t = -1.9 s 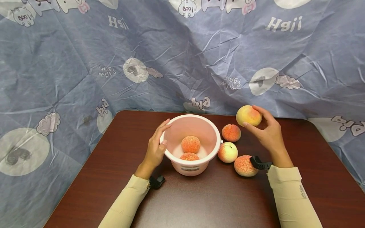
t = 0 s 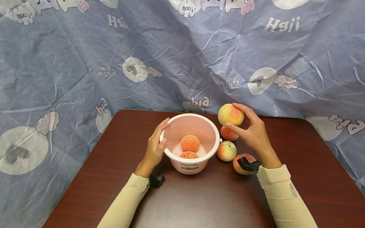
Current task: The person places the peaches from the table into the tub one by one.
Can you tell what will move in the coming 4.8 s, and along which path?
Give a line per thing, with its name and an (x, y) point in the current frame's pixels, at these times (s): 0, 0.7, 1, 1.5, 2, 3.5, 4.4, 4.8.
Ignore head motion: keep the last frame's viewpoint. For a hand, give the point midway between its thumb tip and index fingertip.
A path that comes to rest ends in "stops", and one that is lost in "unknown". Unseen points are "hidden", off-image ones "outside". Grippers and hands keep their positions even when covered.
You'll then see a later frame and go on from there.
yellow peach with red blush: (230, 115) (224, 117) (220, 118) (212, 118) (203, 121) (184, 125) (184, 128) (184, 131)
right hand: (235, 115) (228, 118) (225, 118) (216, 120) (206, 122) (187, 126) (186, 130) (184, 132)

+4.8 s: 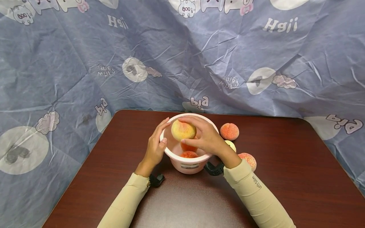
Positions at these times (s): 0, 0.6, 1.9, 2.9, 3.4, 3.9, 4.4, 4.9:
yellow peach with red blush: (184, 130) (183, 133) (179, 143) stops
right hand: (184, 131) (183, 134) (184, 127) (185, 127) (186, 124) (193, 124) (202, 128) (212, 130)

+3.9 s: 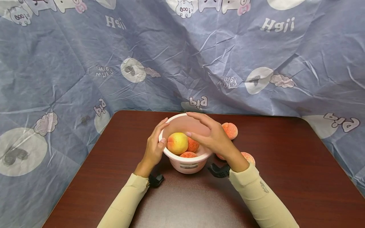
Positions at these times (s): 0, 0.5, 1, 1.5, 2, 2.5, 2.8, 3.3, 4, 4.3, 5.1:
right hand: (191, 124) (200, 127) (211, 130) (219, 130) (230, 129) (239, 132) (243, 136) (247, 139) (248, 144) (247, 146) (246, 149)

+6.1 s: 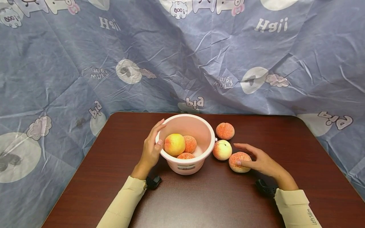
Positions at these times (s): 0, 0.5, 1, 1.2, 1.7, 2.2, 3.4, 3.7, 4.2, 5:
large speckled orange peach: (240, 162) (240, 162) (240, 162) (240, 162) (240, 162) (240, 162) (244, 163) (246, 162) (249, 160) (252, 155)
right hand: (241, 153) (241, 155) (242, 156) (242, 156) (241, 158) (241, 159) (245, 159) (247, 158) (251, 156) (254, 152)

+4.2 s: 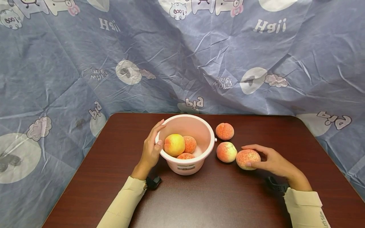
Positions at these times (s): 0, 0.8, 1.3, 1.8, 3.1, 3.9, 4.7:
large speckled orange peach: (248, 160) (251, 155) (252, 154) (251, 152) (248, 147) (245, 143) (244, 139)
right hand: (250, 156) (254, 152) (255, 151) (255, 149) (252, 145) (249, 141) (247, 136)

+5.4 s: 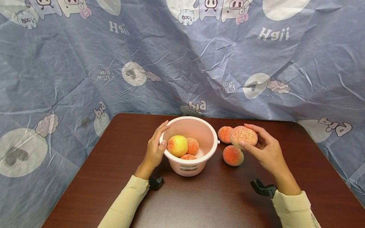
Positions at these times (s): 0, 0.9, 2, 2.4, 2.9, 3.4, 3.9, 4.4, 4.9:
large speckled orange peach: (244, 137) (236, 132) (226, 130) (223, 130) (218, 129) (213, 129) (210, 129) (206, 130) (197, 142)
right hand: (248, 135) (239, 131) (230, 128) (226, 128) (222, 128) (217, 128) (213, 128) (209, 129) (207, 129)

